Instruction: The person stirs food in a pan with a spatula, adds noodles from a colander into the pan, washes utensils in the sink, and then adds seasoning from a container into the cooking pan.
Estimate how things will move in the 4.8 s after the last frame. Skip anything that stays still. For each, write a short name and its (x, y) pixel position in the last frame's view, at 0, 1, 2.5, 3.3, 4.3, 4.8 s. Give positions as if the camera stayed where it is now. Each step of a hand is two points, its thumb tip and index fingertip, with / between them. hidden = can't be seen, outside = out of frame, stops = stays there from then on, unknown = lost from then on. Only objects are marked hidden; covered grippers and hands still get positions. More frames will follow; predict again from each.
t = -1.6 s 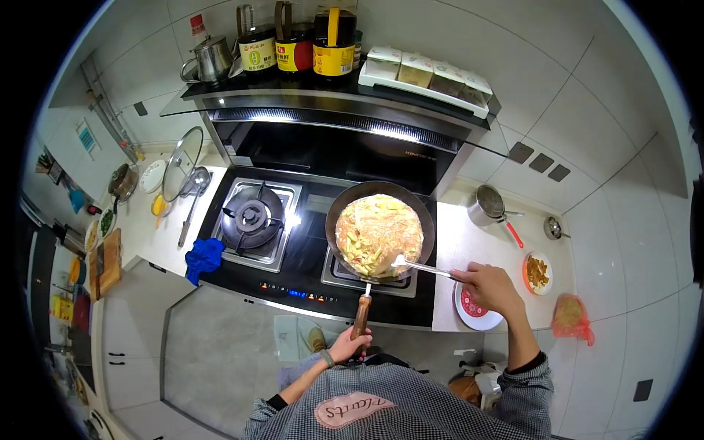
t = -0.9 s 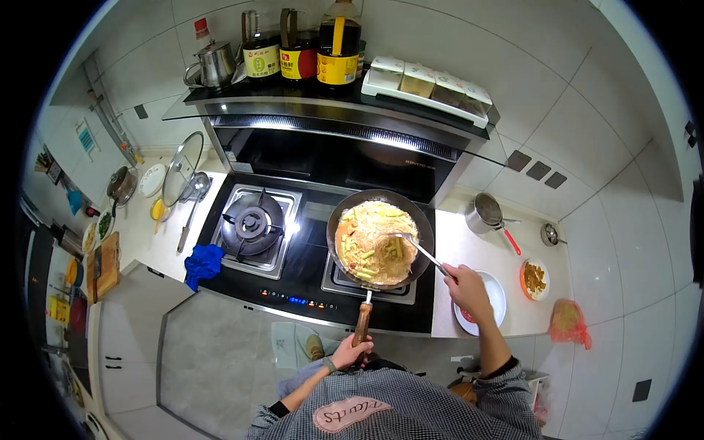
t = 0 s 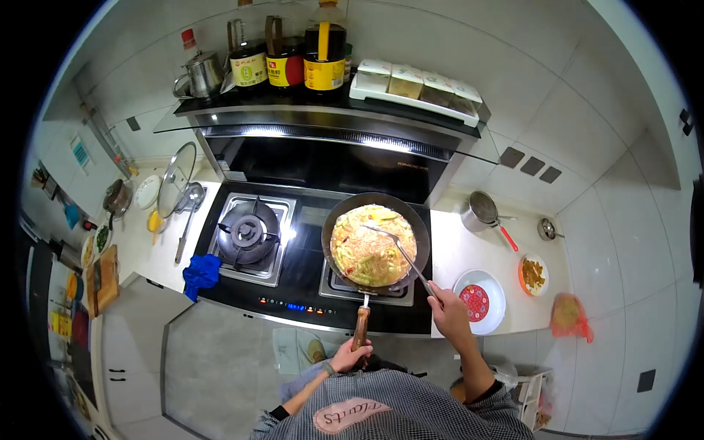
metal spatula: (410, 263) (474, 318) (451, 328) stops
seasoning box with white hinged lid: (373, 76) (373, 76) (335, 201) (313, 322) (306, 315) (311, 305)
small clear plastic spoon: hidden hidden hidden hidden (321, 314) (341, 286)
left hand: (370, 348)/(368, 342) (370, 348)/(368, 343) (316, 328)/(290, 293) (333, 342)/(296, 310) (324, 331)/(285, 304) (327, 322)/(289, 295)
right hand: (431, 300)/(431, 284) (474, 338)/(464, 337) (335, 235)/(330, 176) (337, 338)/(339, 316) (331, 316)/(330, 310) (359, 284)/(355, 289)

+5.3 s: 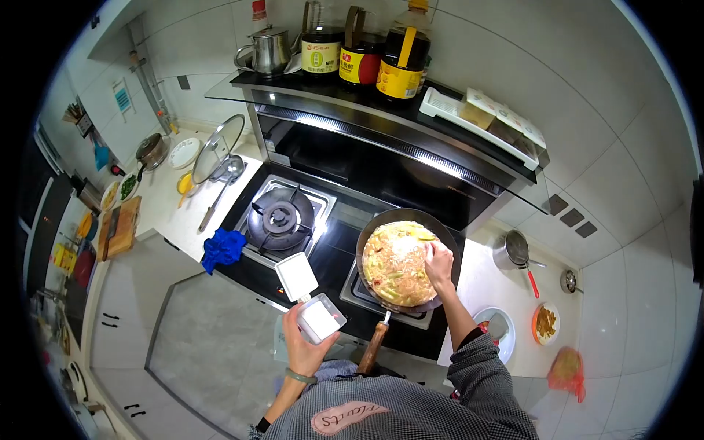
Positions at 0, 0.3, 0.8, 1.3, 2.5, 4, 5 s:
seasoning box with white hinged lid: (319, 317) (318, 318) (325, 319) (314, 322) (334, 320) (334, 324) (342, 321)
small clear plastic spoon: (430, 250) (450, 253) (429, 277) (442, 242) (359, 320) (443, 277) (367, 316)
left hand: (335, 337)/(301, 306) (334, 337)/(301, 308) (339, 339)/(307, 309) (331, 341)/(296, 312) (345, 339)/(316, 306) (347, 343)/(317, 311) (352, 340)/(324, 306)
right hand: (429, 245)/(429, 246) (451, 248)/(449, 249) (442, 279)/(442, 279) (447, 244)/(448, 243) (372, 314)/(369, 317) (452, 282)/(453, 280) (388, 313)/(384, 318)

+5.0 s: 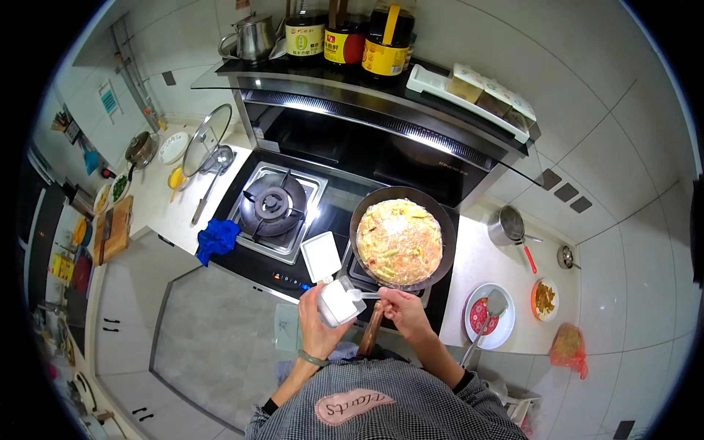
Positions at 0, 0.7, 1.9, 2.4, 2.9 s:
seasoning box with white hinged lid: (339, 300) (338, 301) (341, 302) (347, 306) (361, 323)
small clear plastic spoon: (364, 295) (418, 255) (423, 254) (373, 301) (363, 330)
left hand: (350, 319)/(320, 286) (349, 321)/(320, 287) (353, 322)/(323, 287) (358, 326)/(332, 291) (364, 347)/(350, 306)
right hand: (385, 290)/(381, 295) (422, 264)/(420, 265) (434, 260)/(431, 259) (391, 300)/(392, 296) (382, 300)/(383, 276)

